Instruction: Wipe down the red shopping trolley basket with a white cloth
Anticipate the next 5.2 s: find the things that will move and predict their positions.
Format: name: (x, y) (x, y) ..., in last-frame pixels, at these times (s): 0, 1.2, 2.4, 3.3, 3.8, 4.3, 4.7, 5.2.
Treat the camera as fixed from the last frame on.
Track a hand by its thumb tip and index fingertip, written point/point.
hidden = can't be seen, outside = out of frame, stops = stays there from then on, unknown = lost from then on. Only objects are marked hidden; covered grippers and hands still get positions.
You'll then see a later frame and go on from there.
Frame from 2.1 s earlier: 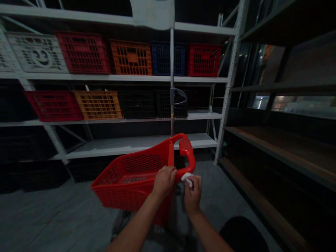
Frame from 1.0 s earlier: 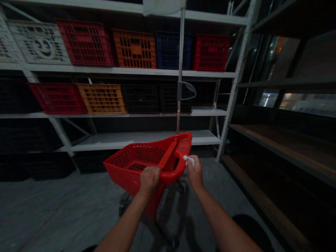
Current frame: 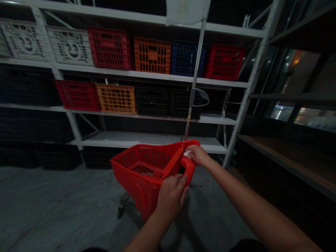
red shopping trolley: (153, 170) (150, 172) (161, 170) (160, 169) (160, 169) (159, 170) (159, 171) (162, 172)
white cloth: (187, 154) (173, 169) (180, 178) (199, 157) (194, 153) (181, 154) (185, 157) (194, 163)
left hand: (186, 188)/(187, 176) (175, 197)/(178, 183) (171, 185)/(170, 175) (171, 180)/(167, 173) (167, 184)/(159, 175) (162, 184)/(155, 175) (160, 184)/(154, 175) (159, 185)/(153, 175)
right hand: (190, 153)/(186, 153) (176, 166)/(172, 172) (176, 189)/(176, 183) (201, 158)/(199, 156) (195, 154)/(193, 154) (182, 153)/(185, 157) (185, 157)/(183, 159) (197, 171)/(191, 166)

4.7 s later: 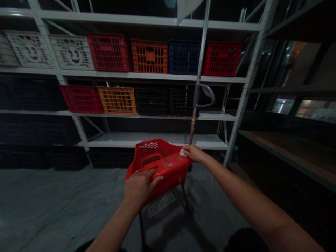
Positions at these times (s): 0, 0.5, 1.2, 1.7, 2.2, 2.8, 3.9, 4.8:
red shopping trolley: (159, 165) (162, 167) (160, 168) (160, 170) (160, 170) (161, 168) (169, 169) (173, 170)
white cloth: (183, 153) (192, 158) (186, 160) (196, 154) (182, 166) (187, 160) (190, 170) (183, 174)
left hand: (160, 177)/(155, 169) (159, 178)/(154, 169) (154, 182)/(150, 171) (145, 182)/(143, 170) (134, 177)/(134, 170) (132, 164)/(134, 161) (158, 174)/(164, 167) (158, 177)/(153, 180)
right hand: (184, 153)/(181, 155) (195, 165)/(189, 161) (189, 164)/(184, 162) (201, 156)/(196, 153) (185, 177)/(178, 173) (188, 159)/(186, 161) (187, 173)/(189, 169) (184, 178)/(181, 176)

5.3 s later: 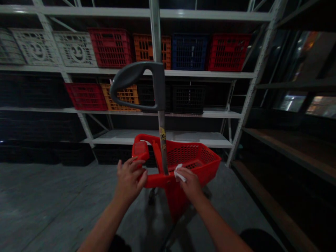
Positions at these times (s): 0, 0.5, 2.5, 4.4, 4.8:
white cloth: (179, 173) (184, 173) (148, 156) (163, 180) (216, 181)
left hand: (147, 173)/(148, 173) (161, 173)/(152, 177) unknown
right hand: (181, 176)/(176, 172) (185, 173)/(180, 172) (150, 156)/(149, 157) (166, 178)/(160, 176) (216, 178)/(211, 176)

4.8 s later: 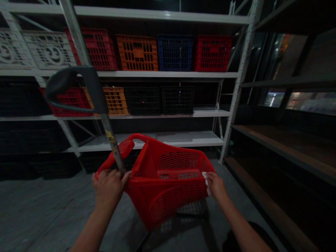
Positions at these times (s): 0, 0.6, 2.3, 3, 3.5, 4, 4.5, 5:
white cloth: (206, 181) (147, 189) (187, 243) (173, 233) (163, 227) (178, 231) (169, 232) (170, 224)
left hand: (130, 174)/(123, 178) (132, 175)/(124, 178) (185, 227)/(191, 225) unknown
right hand: (207, 178)/(202, 176) (148, 182)/(143, 180) (178, 164)/(179, 167) (174, 158)/(174, 159) (176, 198)/(173, 187) (183, 208)/(184, 208) (186, 199)/(184, 205) (186, 196)/(186, 201)

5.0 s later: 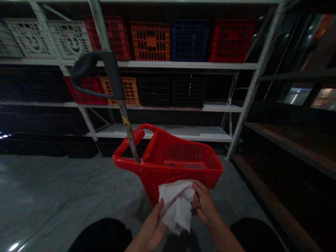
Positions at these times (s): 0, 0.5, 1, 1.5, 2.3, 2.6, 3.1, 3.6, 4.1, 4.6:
white cloth: (176, 204) (173, 203) (175, 213) (178, 208) (178, 206) (179, 205) (168, 205) (178, 178) (143, 162) (150, 161)
left hand: (163, 196)/(175, 195) (166, 193)/(170, 192) (162, 190)/(169, 191) unknown
right hand: (192, 182)/(192, 187) (193, 186)/(185, 190) (189, 193)/(184, 188) (191, 202)/(187, 189) (191, 201)/(188, 187) (193, 195)/(190, 194) (171, 203)/(167, 196) (181, 176)/(175, 174) (147, 166)/(141, 162) (156, 163)/(152, 161)

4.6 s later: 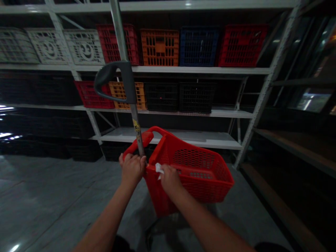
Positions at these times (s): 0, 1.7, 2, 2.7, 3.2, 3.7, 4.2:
red shopping trolley: (179, 174) (177, 174) (176, 174) (177, 173) (175, 168) stops
white cloth: (159, 170) (169, 172) (178, 175) (215, 186) (190, 179) (209, 195) (216, 187)
left hand: (146, 158)/(143, 162) (141, 154)/(138, 157) (139, 154)/(136, 157) (163, 169)/(162, 161) (184, 174)/(181, 175) (177, 172)/(175, 174) (176, 173)/(174, 176)
right hand: (166, 173)/(161, 170) (170, 168)/(167, 170) (178, 177)/(175, 177) (219, 188)/(215, 183) (194, 183)/(187, 177) (217, 201)/(209, 196) (218, 186)/(215, 183)

